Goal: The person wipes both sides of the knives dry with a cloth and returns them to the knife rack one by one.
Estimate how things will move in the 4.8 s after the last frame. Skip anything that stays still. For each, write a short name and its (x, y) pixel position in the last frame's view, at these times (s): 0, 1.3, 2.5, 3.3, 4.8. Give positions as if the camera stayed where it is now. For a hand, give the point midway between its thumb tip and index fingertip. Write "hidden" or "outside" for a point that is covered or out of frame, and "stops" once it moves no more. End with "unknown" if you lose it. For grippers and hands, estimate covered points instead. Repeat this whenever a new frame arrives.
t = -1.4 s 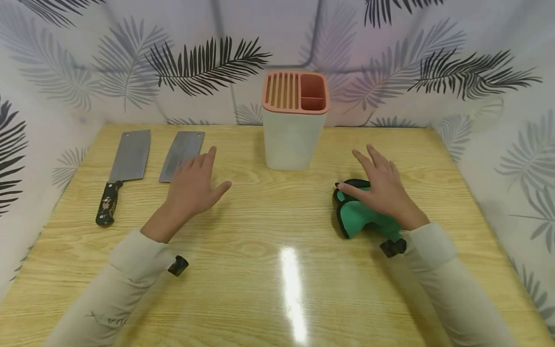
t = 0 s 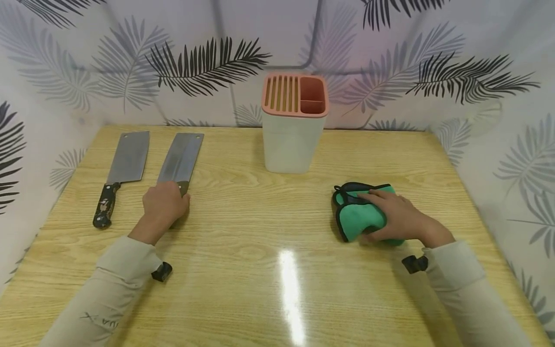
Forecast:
steel cleaver with olive-brown handle: (179, 165) (173, 143) (187, 140) (195, 141) (279, 161)
green cloth with black trim: (365, 212) hidden (362, 201) (394, 155) (288, 152)
left hand: (192, 199) (180, 176) (193, 176) (198, 182) (268, 215)

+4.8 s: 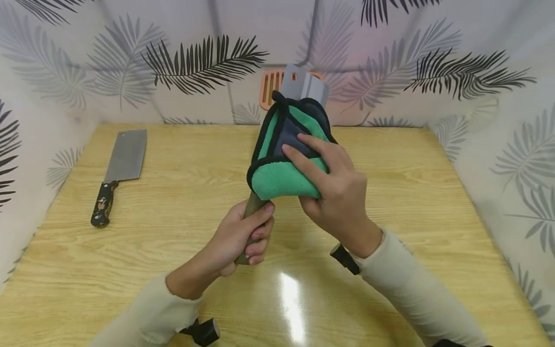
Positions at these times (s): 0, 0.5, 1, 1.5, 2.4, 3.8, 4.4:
steel cleaver with olive-brown handle: (279, 159) (281, 161) (293, 175) (299, 177) (295, 173) (297, 168) (289, 146)
green cloth with black trim: (289, 149) (288, 148) (317, 105) (328, 98) (318, 130) (330, 123) (291, 170)
left hand: (269, 214) (271, 214) (273, 224) (278, 227) (275, 218) (279, 217) (272, 205)
right hand: (294, 160) (281, 164) (309, 123) (322, 115) (311, 142) (324, 121) (286, 168)

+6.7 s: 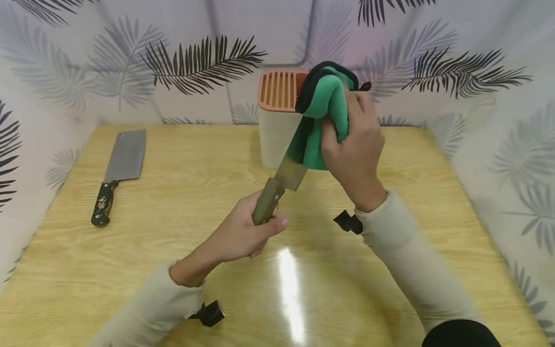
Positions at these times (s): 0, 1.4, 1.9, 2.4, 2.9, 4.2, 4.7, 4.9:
steel cleaver with olive-brown handle: (296, 158) (303, 156) (320, 158) (320, 158) (296, 161) (269, 151) (286, 168) (287, 166)
green cloth with black trim: (326, 107) (303, 179) (351, 128) (354, 124) (310, 137) (273, 147) (296, 123) (300, 106)
left hand: (283, 217) (282, 200) (291, 208) (289, 207) (274, 199) (261, 214) (269, 226) (268, 228)
right hand: (329, 104) (306, 175) (354, 131) (354, 123) (317, 136) (267, 146) (294, 121) (300, 103)

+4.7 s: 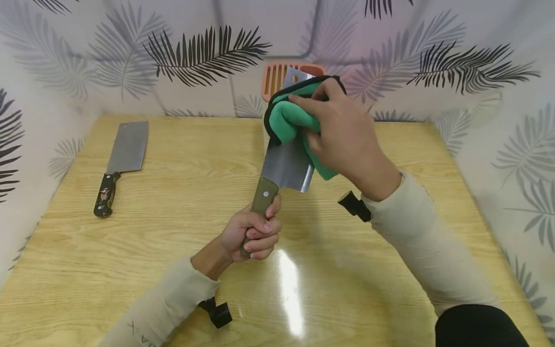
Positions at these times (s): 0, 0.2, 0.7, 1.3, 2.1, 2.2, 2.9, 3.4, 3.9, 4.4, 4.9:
steel cleaver with olive-brown handle: (290, 162) (291, 160) (287, 155) (282, 129) (280, 130) (276, 129) (276, 126) (272, 112) (273, 145) (275, 141) (269, 135)
green cloth with black trim: (301, 117) (305, 99) (303, 99) (292, 138) (314, 142) (318, 141) (310, 120) (274, 146) (293, 93) (274, 141) (269, 149)
left hand: (273, 219) (271, 222) (264, 199) (263, 183) (276, 178) (277, 180) (280, 186) (279, 177) (285, 195) stops
right hand: (299, 115) (305, 96) (306, 108) (298, 137) (318, 134) (323, 130) (316, 122) (272, 150) (286, 101) (273, 151) (270, 151)

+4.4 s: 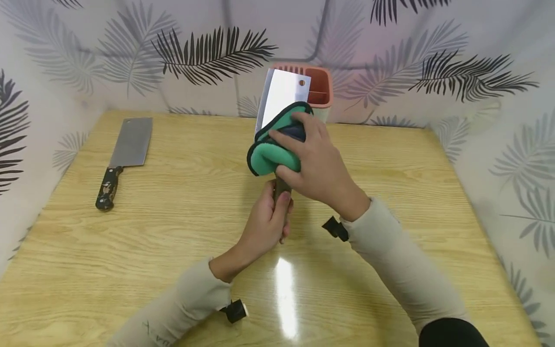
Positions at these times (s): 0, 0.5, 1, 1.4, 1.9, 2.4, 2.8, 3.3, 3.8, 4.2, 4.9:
steel cleaver with olive-brown handle: (279, 141) (274, 135) (278, 141) (271, 98) (278, 128) (273, 107) (275, 126) (287, 140) (283, 132) (281, 129) (290, 122)
green cloth with black trim: (278, 141) (274, 148) (286, 95) (270, 116) (291, 66) (271, 112) (280, 99) (302, 83) (288, 122) (290, 140) (301, 170)
left hand: (291, 190) (290, 193) (294, 188) (285, 166) (291, 179) (285, 167) (289, 176) (295, 192) (289, 180) (287, 174) (295, 181)
right hand: (278, 150) (274, 150) (285, 100) (267, 122) (289, 72) (271, 115) (281, 104) (301, 87) (288, 124) (295, 142) (300, 171)

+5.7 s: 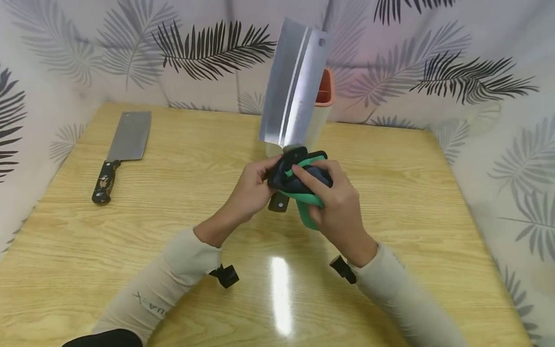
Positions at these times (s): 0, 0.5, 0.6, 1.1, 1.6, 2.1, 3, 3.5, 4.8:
steel cleaver with olive-brown handle: (289, 113) (280, 108) (277, 109) (274, 107) (273, 105) (305, 124) (303, 128) (292, 116) (296, 118)
green cloth with black trim: (302, 181) (299, 164) (298, 170) (299, 199) (299, 206) (324, 182) (327, 185) (310, 195) (308, 169)
left hand: (292, 170) (293, 169) (290, 168) (288, 163) (290, 162) (300, 185) (305, 185) (296, 176) (295, 179)
right hand: (301, 174) (303, 156) (303, 163) (301, 188) (299, 200) (323, 171) (327, 168) (310, 181) (306, 169)

